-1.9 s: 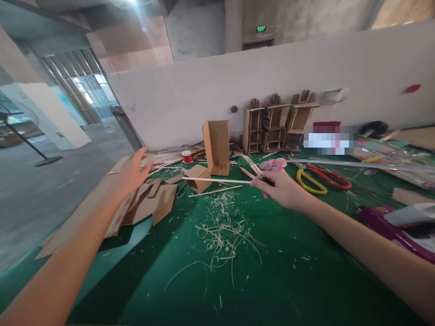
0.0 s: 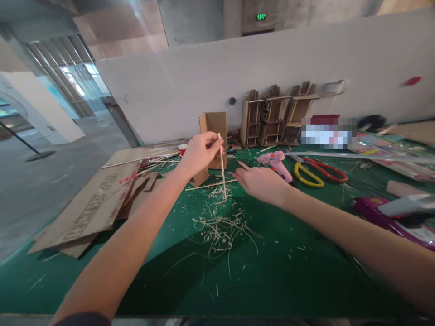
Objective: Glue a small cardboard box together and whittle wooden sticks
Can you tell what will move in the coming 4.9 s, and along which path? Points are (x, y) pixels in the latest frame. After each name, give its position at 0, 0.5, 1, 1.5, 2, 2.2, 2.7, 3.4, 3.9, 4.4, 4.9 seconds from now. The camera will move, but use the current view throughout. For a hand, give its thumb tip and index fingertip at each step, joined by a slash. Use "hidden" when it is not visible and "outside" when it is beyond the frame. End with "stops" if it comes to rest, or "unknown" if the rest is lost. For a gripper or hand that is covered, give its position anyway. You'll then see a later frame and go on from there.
thin wooden stick: (222, 167) (221, 166) (224, 167) (222, 167) (225, 166) (223, 167) (221, 167) (224, 167) (221, 166) (232, 169) (231, 169)
black-handled knife: (231, 174) (233, 168) (235, 171) (233, 179) (233, 196) (234, 180) (233, 173) (234, 172) (240, 175) (248, 140) (221, 140)
left hand: (224, 142)/(224, 149) (221, 142)/(223, 147) (226, 142)/(227, 148) (224, 142)/(225, 147) (225, 142)/(228, 148) (223, 142)/(227, 148) (220, 142)/(223, 147) (224, 142)/(229, 147) (220, 141)/(223, 144) (237, 161)/(240, 158) (230, 160)/(228, 164)
right hand: (235, 181)/(241, 183) (239, 172)/(239, 165) (240, 175)/(240, 166) (240, 183)/(235, 167) (242, 197)/(233, 183) (243, 184)/(235, 168) (242, 178)/(235, 163) (242, 182)/(236, 170) (245, 174)/(242, 164) (249, 139)/(235, 128) (234, 136)/(229, 116)

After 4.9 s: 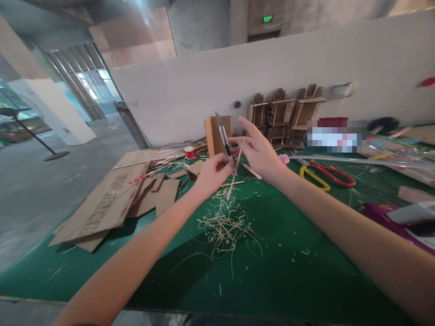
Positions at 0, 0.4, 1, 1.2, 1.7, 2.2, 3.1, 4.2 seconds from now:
thin wooden stick: (235, 171) (236, 170) (240, 167) (245, 170) (243, 173) (243, 169) (243, 170) (240, 172)
black-handled knife: (226, 143) (213, 158) (211, 161) (199, 164) (223, 168) (232, 174) (232, 182) (231, 197)
left hand: (235, 163)/(232, 166) (212, 171)/(211, 172) (207, 168)/(206, 170) (202, 165)/(198, 171) (223, 172)/(220, 174) (234, 175)/(225, 179) (232, 181)/(220, 182) (231, 197)/(220, 199)
right hand: (239, 139)/(235, 120) (235, 147)/(228, 149) (238, 148)/(237, 131) (239, 147)/(242, 142) (237, 144)/(243, 154) (243, 139)/(231, 134) (234, 131)/(226, 138) (230, 128)/(237, 146)

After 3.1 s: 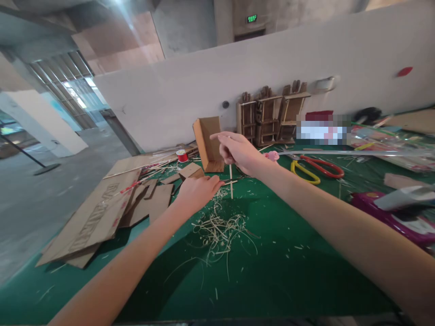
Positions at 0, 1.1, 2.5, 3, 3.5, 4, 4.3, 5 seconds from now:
thin wooden stick: (231, 170) (228, 173) (227, 177) (229, 176) (230, 177) (228, 176) stops
black-handled knife: (223, 183) (224, 198) (219, 191) (218, 183) (220, 179) (219, 185) (223, 205) (215, 186)
left hand: (222, 182)/(212, 184) (224, 198)/(214, 201) (220, 192)/(210, 194) (218, 184)/(210, 187) (219, 181)/(211, 185) (219, 183)/(211, 188) (221, 195)/(210, 198) (216, 187)/(207, 192)
right hand: (219, 132)/(212, 139) (215, 130)/(223, 147) (207, 144)/(220, 154) (217, 140)/(228, 147) (218, 141)/(230, 147) (216, 140)/(229, 148) (215, 141)/(229, 150) (211, 141)/(224, 154)

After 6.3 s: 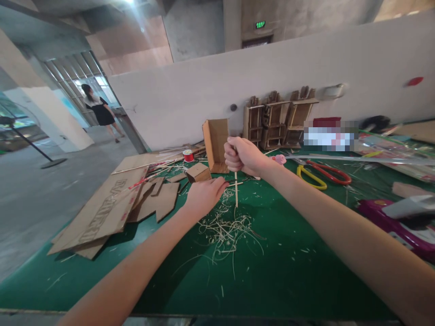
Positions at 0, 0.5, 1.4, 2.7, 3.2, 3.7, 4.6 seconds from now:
black-handled knife: (228, 185) (228, 193) (228, 184) (231, 203) (228, 186) stops
left hand: (227, 185)/(220, 188) (228, 195)/(220, 197) (227, 185)/(220, 188) (230, 201)/(220, 202) (228, 187)/(219, 191) (228, 193)/(219, 195) (225, 188)/(217, 192)

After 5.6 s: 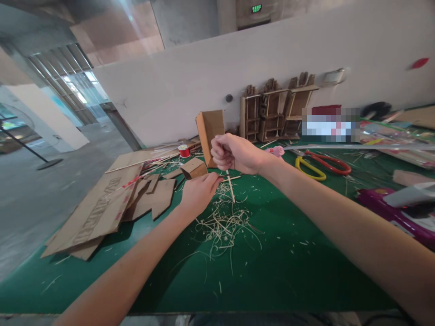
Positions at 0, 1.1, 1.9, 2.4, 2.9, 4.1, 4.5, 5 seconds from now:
black-handled knife: (222, 178) (227, 200) (221, 178) (225, 181) (228, 199) (221, 180) (229, 196) (229, 202)
left hand: (220, 179)/(213, 184) (228, 201)/(218, 202) (220, 181)/(213, 184) (226, 184)/(218, 186) (229, 200)/(220, 202) (223, 185)/(215, 187) (228, 197)/(219, 198) (228, 202)/(220, 203)
right hand: (215, 144)/(226, 150) (214, 144)/(227, 151) (210, 137)/(219, 153) (217, 133)/(227, 147) (214, 133)/(225, 149) (212, 133)/(219, 148) (214, 133)/(220, 146) (211, 133)/(217, 149)

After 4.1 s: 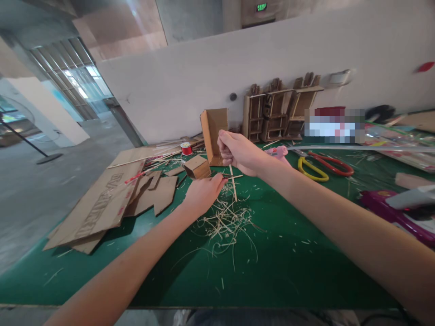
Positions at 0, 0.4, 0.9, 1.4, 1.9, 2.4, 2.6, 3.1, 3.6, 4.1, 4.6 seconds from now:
black-handled knife: (224, 177) (232, 194) (232, 200) (223, 175) (231, 199) (206, 173) (223, 176) (223, 183) (223, 182) (230, 191) (222, 176)
left hand: (226, 183)/(218, 185) (231, 195)/(222, 196) (232, 200)/(222, 201) (222, 177)/(214, 181) (230, 193)/(220, 194) (221, 176)/(214, 180) (222, 177)/(216, 180) (223, 186)/(214, 188) (225, 185)/(217, 187) (231, 195)/(221, 198) (224, 180)/(217, 185)
right hand: (219, 130)/(225, 145) (221, 130)/(226, 144) (218, 130)/(223, 146) (213, 132)/(213, 149) (220, 131)/(224, 145) (218, 130)/(217, 145) (215, 134)/(211, 147) (213, 136)/(211, 149) (213, 137)/(212, 150) (219, 131)/(215, 150) (219, 140)/(218, 156)

